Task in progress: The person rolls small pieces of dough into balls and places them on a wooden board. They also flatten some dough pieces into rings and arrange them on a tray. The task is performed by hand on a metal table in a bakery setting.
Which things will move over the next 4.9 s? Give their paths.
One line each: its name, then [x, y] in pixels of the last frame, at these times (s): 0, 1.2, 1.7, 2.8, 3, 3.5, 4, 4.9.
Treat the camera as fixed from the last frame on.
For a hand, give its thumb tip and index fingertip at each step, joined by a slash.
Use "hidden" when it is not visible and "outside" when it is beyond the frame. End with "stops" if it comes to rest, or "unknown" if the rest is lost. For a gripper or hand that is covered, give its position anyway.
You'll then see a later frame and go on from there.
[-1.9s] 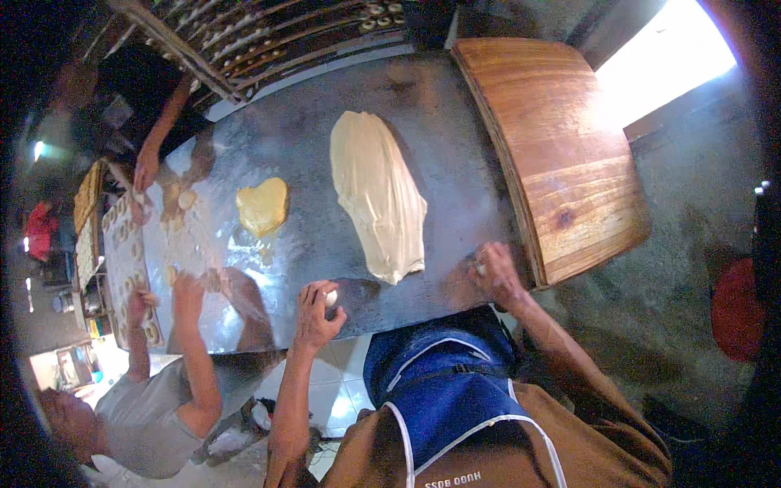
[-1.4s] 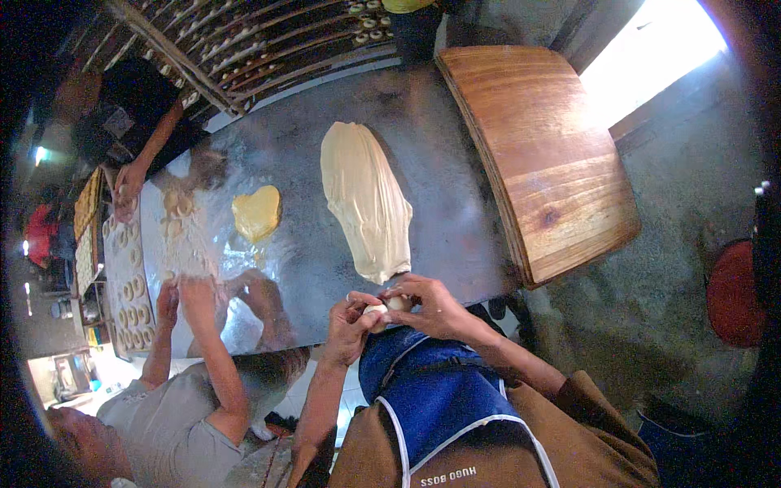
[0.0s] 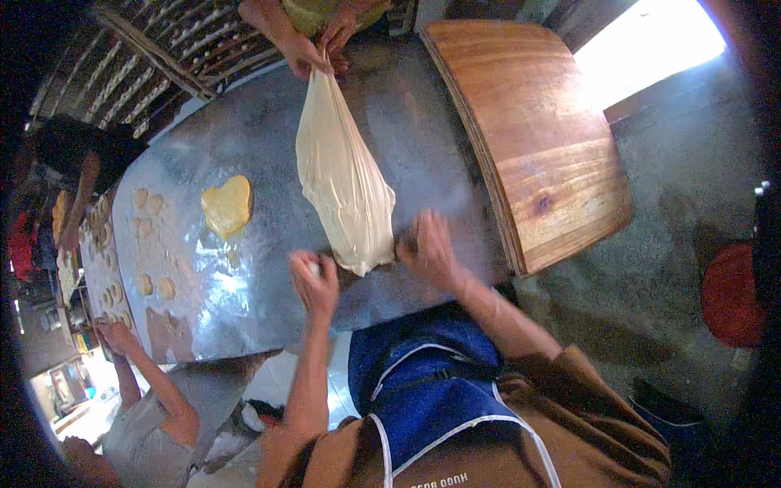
small dough ball: [317, 268] [536, 192] stops
small dough ball: hidden hidden hidden hidden hidden [325, 320] [299, 283] [328, 288]
small dough ball: hidden hidden hidden [421, 376] [342, 270] [442, 281] [448, 249] [415, 259]
left hand: [315, 263]/[302, 266] [499, 228]/[511, 187] [357, 320]/[351, 309] [389, 254]/[394, 266] [388, 282]/[388, 292] [323, 304]/[320, 288] [312, 273]/[302, 274] [317, 268]/[307, 269]
right hand: [421, 245]/[429, 227] [547, 264]/[582, 235] [383, 260]/[374, 230] [416, 389]/[412, 379] [335, 268]/[341, 277] [430, 273]/[432, 261] [418, 248]/[426, 233] [416, 250]/[423, 235]

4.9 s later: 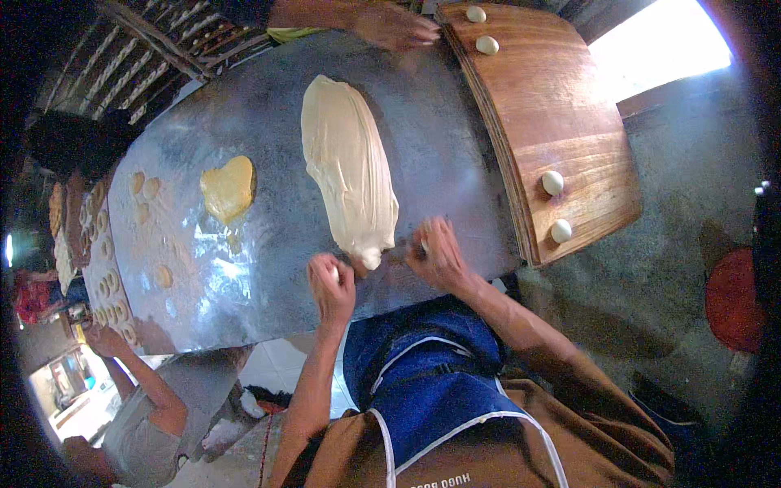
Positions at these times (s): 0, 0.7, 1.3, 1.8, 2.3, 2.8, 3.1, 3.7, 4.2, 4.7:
small dough ball: [334, 274] [316, 279] [362, 240] [589, 181] stops
small dough ball: [425, 245] [440, 246] [463, 234] [633, 231] [594, 222] stops
small dough ball: hidden hidden hidden hidden hidden hidden hidden [390, 294] [301, 259] [300, 264]
small dough ball: hidden hidden hidden hidden hidden hidden hidden [334, 255] [442, 244] [451, 240]
left hand: [323, 254]/[312, 255] [306, 254]/[298, 257] [362, 266]/[377, 249] [576, 200]/[598, 164] [367, 266]/[332, 242] [371, 295]/[379, 292] [387, 227]/[393, 236] [400, 318]/[387, 315] [303, 241]/[282, 231] [329, 242]/[311, 243]
right hand: [426, 236]/[434, 221] [435, 231]/[442, 218] [467, 257]/[468, 233] [615, 240]/[652, 225] [524, 265]/[548, 235] [369, 257]/[372, 264] [397, 323]/[406, 318] [323, 258]/[332, 263] [442, 230]/[445, 196] [428, 225]/[437, 207]

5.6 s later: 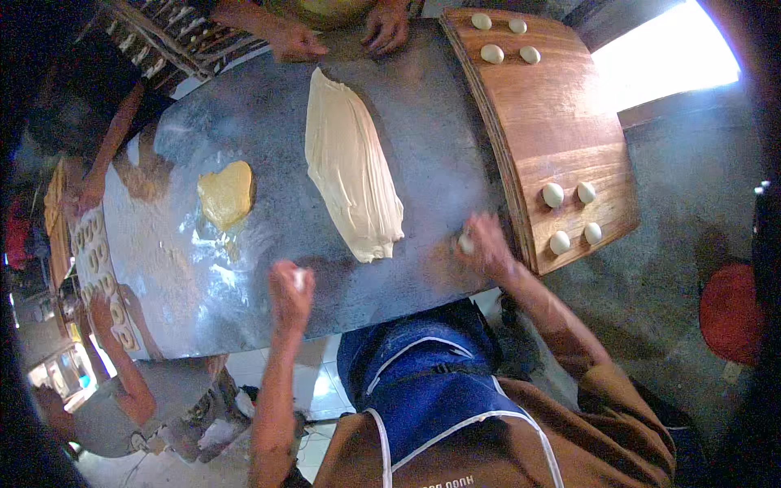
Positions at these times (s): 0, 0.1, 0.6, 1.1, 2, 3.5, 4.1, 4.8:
small dough ball: [299, 279] [296, 255] [306, 289] [305, 286] [316, 306] [293, 296] [466, 242] [610, 192]
small dough ball: [466, 243] [463, 246] [450, 260] [473, 247] [452, 265] hidden [687, 261] [615, 226]
left hand: [318, 262]/[306, 261] [313, 257]/[301, 256] [315, 287]/[300, 279] [318, 287]/[306, 276] [321, 317]/[302, 294] [304, 294]/[307, 281] [611, 199]/[635, 174] [360, 252]/[326, 236]
right hand: [443, 241]/[449, 221] [443, 232]/[450, 214] [437, 246]/[442, 231] [473, 257]/[480, 236] [448, 274]/[453, 257] [455, 247]/[460, 238] [667, 251]/[703, 257] [466, 302]/[482, 263]

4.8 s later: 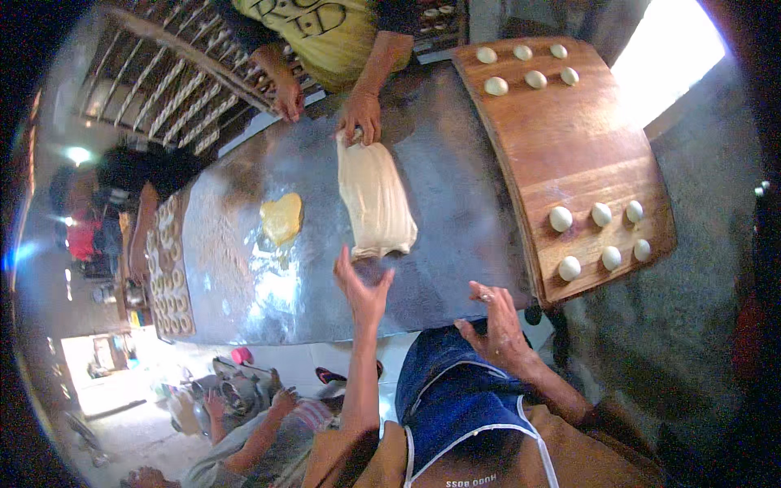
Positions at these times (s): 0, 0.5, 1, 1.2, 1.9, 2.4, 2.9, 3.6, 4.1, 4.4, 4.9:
small dough ball: hidden hidden hidden hidden [342, 296] [353, 299] [364, 301] [346, 294] [334, 285] [323, 297] [652, 191]
small dough ball: hidden hidden [385, 376] [346, 279] [474, 272] [462, 284] [451, 295] [463, 282] [530, 280] [576, 278] [651, 272]
left hand: [385, 272]/[354, 255] [390, 305]/[391, 293] [405, 249]/[409, 255] [392, 271]/[394, 262] [341, 275]/[325, 262] [351, 267]/[339, 267] [362, 282]/[353, 282] [354, 279]/[343, 278] [338, 284]/[329, 280] [331, 304]/[337, 293] [650, 206]/[668, 173]
right hand: [465, 321]/[478, 283] [386, 257]/[388, 266] [373, 371]/[376, 357] [341, 284]/[350, 280] [457, 277]/[461, 260] [440, 267]/[450, 249] [437, 283]/[445, 266] [445, 268]/[454, 256] [458, 261]/[466, 256] [463, 279]/[468, 260] [638, 275]/[668, 264]

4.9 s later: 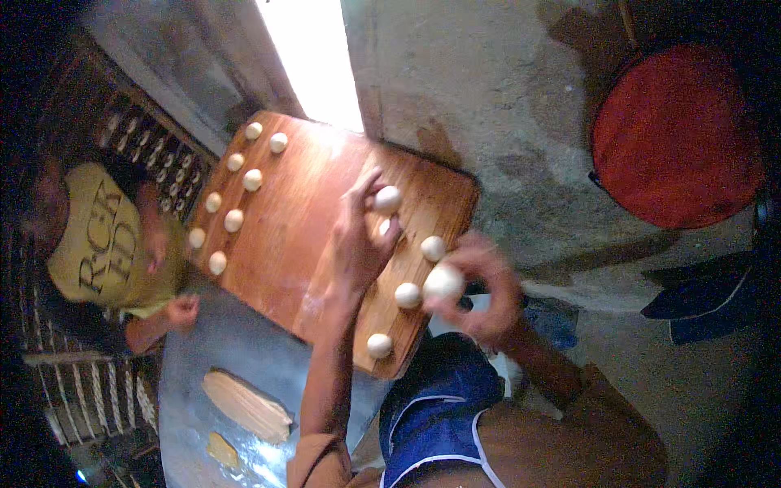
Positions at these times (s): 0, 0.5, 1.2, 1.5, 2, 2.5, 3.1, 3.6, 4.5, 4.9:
large elongated dough mass: [246, 405] [246, 405] [246, 405] [228, 402] [230, 408] [226, 411] [236, 412] stops
small dough ball: [388, 199] [413, 187] stops
small dough ball: [443, 284] [455, 203] stops
small dough ball: hidden hidden hidden hidden hidden hidden hidden [302, 482] [285, 457] [279, 453]
small dough ball: hidden hidden hidden hidden hidden hidden [286, 434] [357, 410] [335, 371] [323, 368]
left hand: [391, 225]/[374, 181] [303, 356]/[266, 342] [343, 461]/[333, 460] [309, 449]/[312, 444] [288, 431]/[308, 427] [270, 406]/[275, 407] [307, 440]/[313, 439] [295, 467]/[279, 466] [287, 453]/[282, 457] [288, 449]/[283, 454]
right hand: [426, 309]/[448, 264] [463, 233]/[487, 188] [317, 409]/[283, 398] [282, 418]/[266, 408] [282, 422]/[291, 423] [312, 452]/[324, 442] [282, 451]/[280, 444] [340, 411]/[314, 401] [325, 398]/[318, 384] [325, 391]/[313, 383]

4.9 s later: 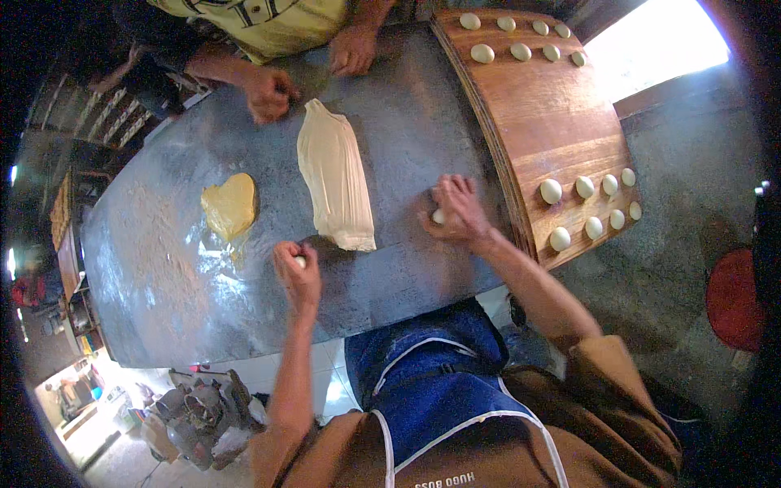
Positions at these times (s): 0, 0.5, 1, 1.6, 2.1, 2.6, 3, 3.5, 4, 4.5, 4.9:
small dough ball: [299, 261] [329, 289] [284, 281] [431, 167] [520, 108] stops
small dough ball: [439, 216] [427, 250] [461, 223] [461, 252] [536, 147] stops
small dough ball: hidden hidden hidden hidden hidden hidden hidden [369, 373] [330, 260] hidden hidden
small dough ball: hidden hidden hidden hidden hidden hidden hidden hidden [481, 400] [310, 264] hidden
left hand: [314, 264]/[304, 267] [321, 265]/[309, 267] [306, 276]/[296, 279] [425, 195]/[445, 170] [440, 208]/[429, 162] [338, 236]/[330, 214] [356, 293]/[353, 281] [376, 243]/[380, 245] [452, 392]/[443, 378] [321, 247]/[303, 247] [324, 258]/[311, 258]
right hand: [430, 237]/[435, 220] [423, 243]/[431, 227] [435, 230]/[443, 219] [476, 257]/[478, 228] [532, 183]/[576, 147] [396, 282]/[392, 264] [351, 249]/[357, 256] [357, 370]/[349, 351] [332, 286]/[340, 273] [401, 243]/[416, 224] [405, 247]/[416, 229]

